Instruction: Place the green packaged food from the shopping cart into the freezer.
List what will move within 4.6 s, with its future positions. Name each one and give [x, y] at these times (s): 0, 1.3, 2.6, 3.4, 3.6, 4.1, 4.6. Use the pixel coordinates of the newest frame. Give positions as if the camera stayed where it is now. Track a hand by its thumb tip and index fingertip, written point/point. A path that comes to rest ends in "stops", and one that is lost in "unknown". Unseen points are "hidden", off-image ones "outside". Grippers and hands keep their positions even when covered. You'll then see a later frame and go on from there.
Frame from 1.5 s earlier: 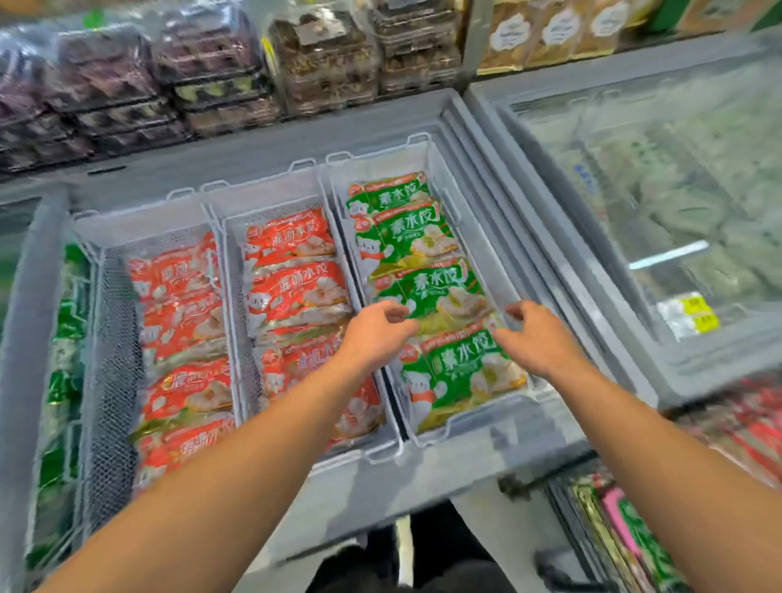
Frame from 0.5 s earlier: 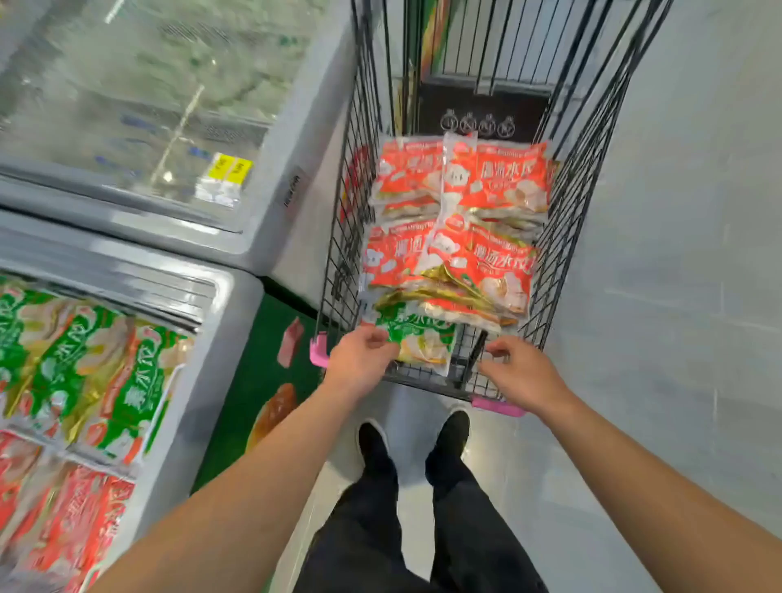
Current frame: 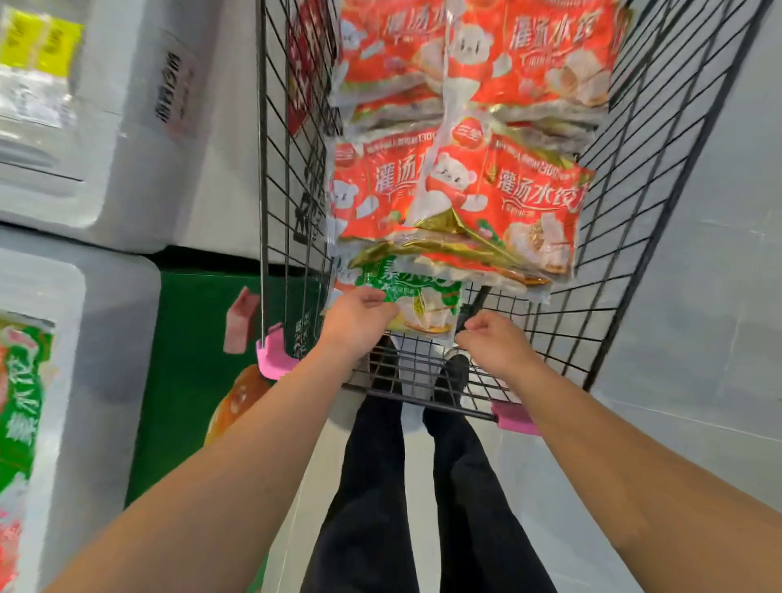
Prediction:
green dumpling bag: [403, 296] [413, 303] [349, 411] outside outside outside outside
left hand: [395, 303]/[386, 293] [359, 297]/[350, 286] [263, 490]/[244, 472] outside outside outside outside
right hand: [458, 334]/[464, 328] [463, 321]/[460, 324] [451, 356]/[450, 385] [48, 522]/[86, 519] [79, 504]/[86, 496] outside outside

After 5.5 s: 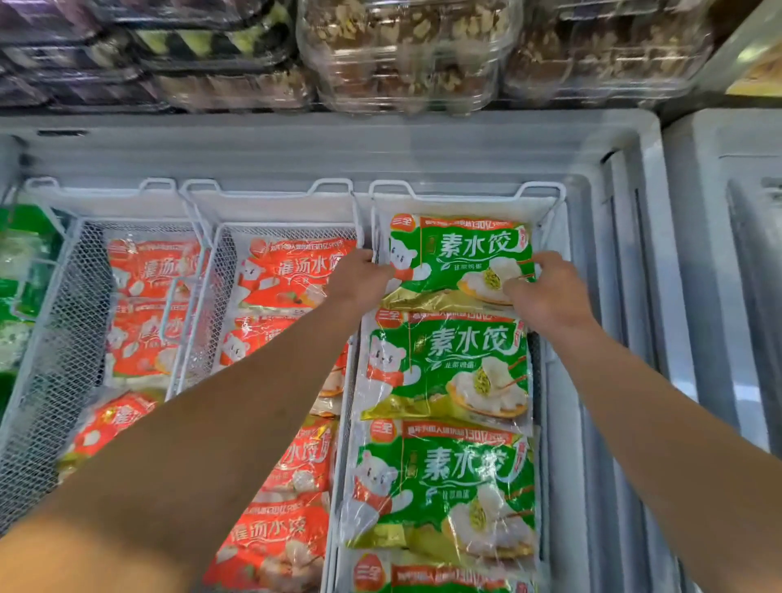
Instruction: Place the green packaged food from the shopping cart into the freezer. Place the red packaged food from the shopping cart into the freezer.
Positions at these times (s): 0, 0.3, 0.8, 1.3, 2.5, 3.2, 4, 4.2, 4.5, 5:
left hand: [395, 267]/[389, 265] [378, 331]/[366, 306] outside outside outside outside outside outside outside outside
right hand: [510, 281]/[527, 261] [509, 324]/[527, 294] outside outside outside outside outside outside outside outside

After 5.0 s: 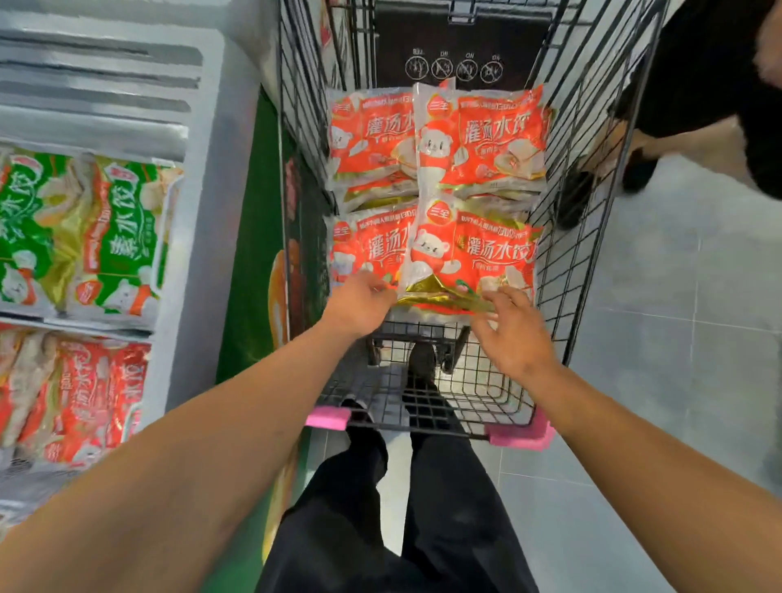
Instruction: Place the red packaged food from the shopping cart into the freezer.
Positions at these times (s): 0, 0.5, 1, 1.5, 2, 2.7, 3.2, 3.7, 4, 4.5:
red dumpling bag with gold trim: [474, 257] [461, 247] [428, 251] [397, 242] [116, 503] outside [78, 424] [116, 431] [120, 423] [120, 423]
left hand: [392, 290]/[389, 298] [388, 223]/[386, 241] [369, 246]/[368, 254] [307, 268]/[298, 279] outside outside [27, 513]/[47, 504] [72, 494]/[93, 487] [33, 517]/[53, 508] outside
right hand: [475, 318]/[483, 295] [495, 258]/[503, 245] [493, 242]/[481, 248] [479, 202]/[468, 208] [191, 413]/[181, 442] outside [42, 361]/[70, 366] [94, 402]/[108, 400] [58, 417]/[75, 406] [83, 510]/[80, 503]

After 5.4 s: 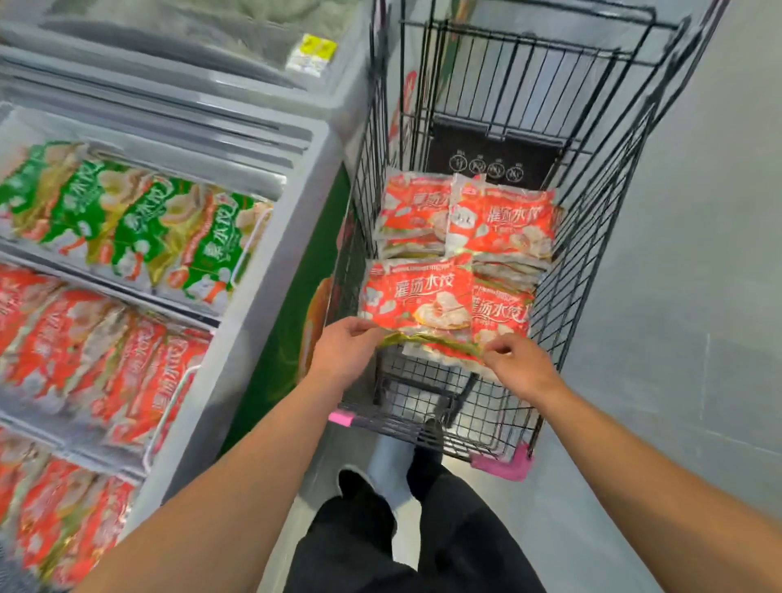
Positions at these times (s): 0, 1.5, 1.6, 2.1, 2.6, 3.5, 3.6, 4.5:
red dumpling bag with clear edges: [418, 296] [448, 317] [448, 313] [448, 308] [293, 354] [55, 486] [54, 469] [100, 362]
left hand: [384, 330]/[383, 331] [389, 292]/[396, 298] [388, 293]/[394, 300] [367, 297]/[372, 312] [172, 413]/[183, 443] outside outside [15, 421]/[16, 425]
right hand: [485, 351]/[483, 348] [500, 323]/[494, 325] [504, 321]/[496, 319] [521, 302]/[514, 299] [357, 301]/[344, 307] [27, 421]/[18, 432] [20, 405]/[13, 413] [78, 319]/[95, 323]

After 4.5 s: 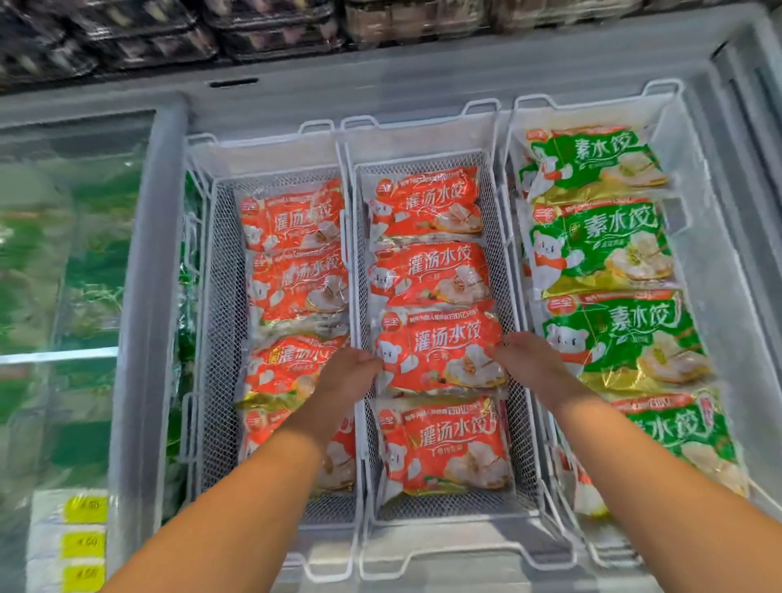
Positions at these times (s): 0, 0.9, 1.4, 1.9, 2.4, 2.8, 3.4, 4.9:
left hand: [378, 365]/[377, 374] [367, 563]/[375, 526] outside outside outside outside outside outside
right hand: [494, 351]/[496, 363] outside outside outside outside outside outside outside

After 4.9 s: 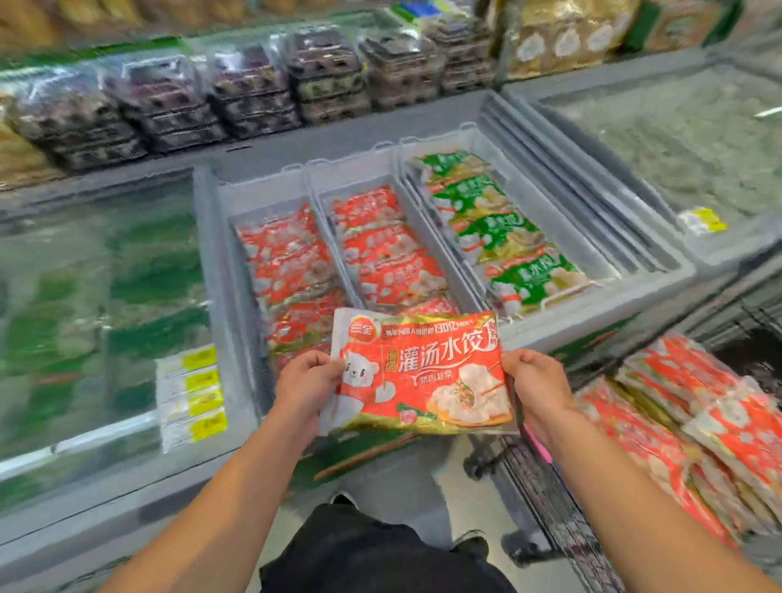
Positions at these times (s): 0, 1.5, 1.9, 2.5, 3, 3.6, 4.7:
red dumpling bag with gold trim: [422, 370] [381, 240] [376, 231] [375, 237] [375, 237] [375, 237] hidden
left hand: [343, 363]/[339, 371] [337, 224]/[338, 229] [344, 225]/[344, 233] [353, 240]/[353, 242] [420, 321]/[422, 330] [621, 406]/[618, 414] [586, 420]/[558, 406]
right hand: [498, 363]/[491, 367] [411, 197]/[413, 208] [408, 200]/[413, 211] [412, 244]/[413, 248] [514, 360]/[510, 364] [697, 507]/[691, 513] [673, 493]/[671, 499]

